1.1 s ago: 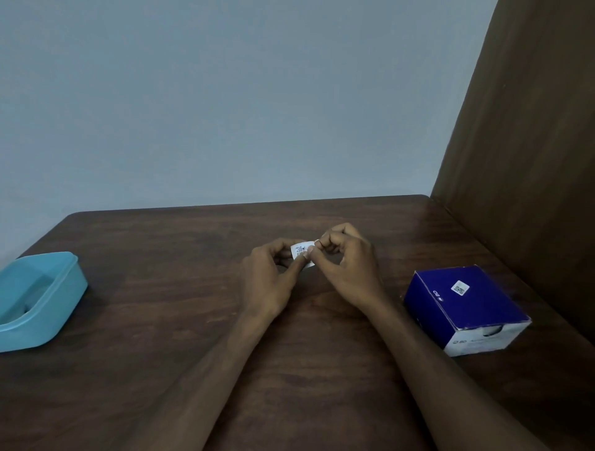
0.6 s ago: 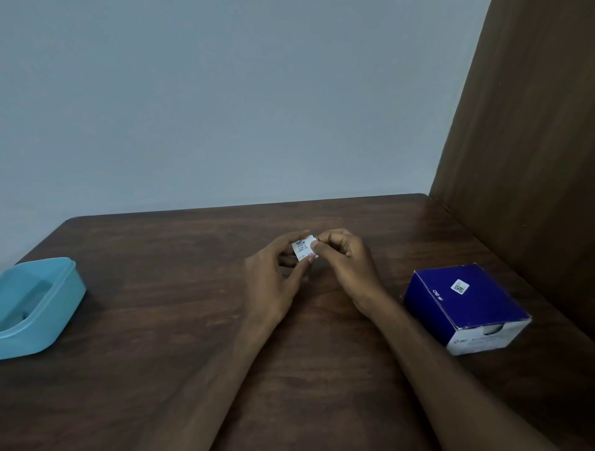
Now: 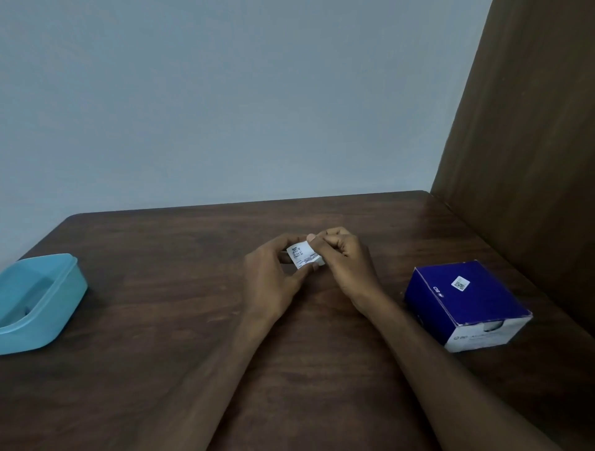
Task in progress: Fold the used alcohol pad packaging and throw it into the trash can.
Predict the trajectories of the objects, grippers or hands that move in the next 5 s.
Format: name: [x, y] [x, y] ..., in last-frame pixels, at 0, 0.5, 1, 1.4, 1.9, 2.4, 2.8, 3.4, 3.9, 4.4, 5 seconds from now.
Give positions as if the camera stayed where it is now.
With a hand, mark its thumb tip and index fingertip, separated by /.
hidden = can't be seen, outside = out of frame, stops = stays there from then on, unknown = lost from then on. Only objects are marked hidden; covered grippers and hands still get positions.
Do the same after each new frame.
white printed alcohol pad wrapper: [304, 255] [252, 227] [283, 240] [291, 247] [287, 248] [290, 244] [291, 248] [294, 245] [291, 244] [291, 246] [298, 247]
small white pad piece: hidden [311, 261] [319, 230] [307, 235] hidden hidden hidden hidden hidden hidden hidden
left hand: [317, 260]/[309, 239] [263, 231]/[258, 215] [294, 249]/[291, 227] [302, 257]/[297, 232] [302, 252]/[296, 230] [294, 247]/[292, 229] [292, 246]/[295, 233] [290, 244]/[295, 231] [287, 243]/[290, 230] [287, 243]/[289, 231] [291, 246]/[292, 242]
right hand: [310, 236]/[307, 255] [312, 254]/[322, 260] [325, 230]/[331, 232] [311, 236]/[321, 235] [300, 244]/[305, 232] [304, 235]/[314, 229] [296, 251]/[306, 232] [297, 249]/[309, 226] [294, 254]/[306, 230] [300, 242]/[318, 226] [303, 250]/[303, 242]

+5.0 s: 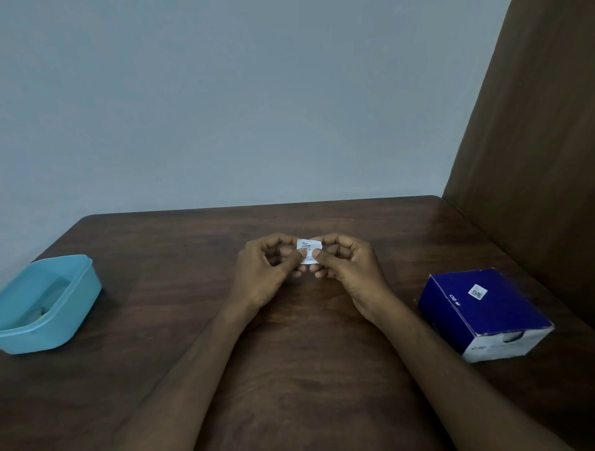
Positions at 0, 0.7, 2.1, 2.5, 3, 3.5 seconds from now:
white printed alcohol pad wrapper: [310, 251] [315, 252] [306, 256] [309, 255] [322, 255] [389, 370]
left hand: [303, 251]/[304, 246] [309, 256]/[301, 255] [296, 257]/[297, 254] [305, 253]/[298, 244] [303, 278]/[291, 252] [364, 379]/[322, 314]
right hand: [315, 254]/[315, 247] [316, 251]/[322, 233] [316, 253]/[309, 253] [305, 256]/[313, 245] [325, 254]/[322, 251] [394, 374]/[383, 360]

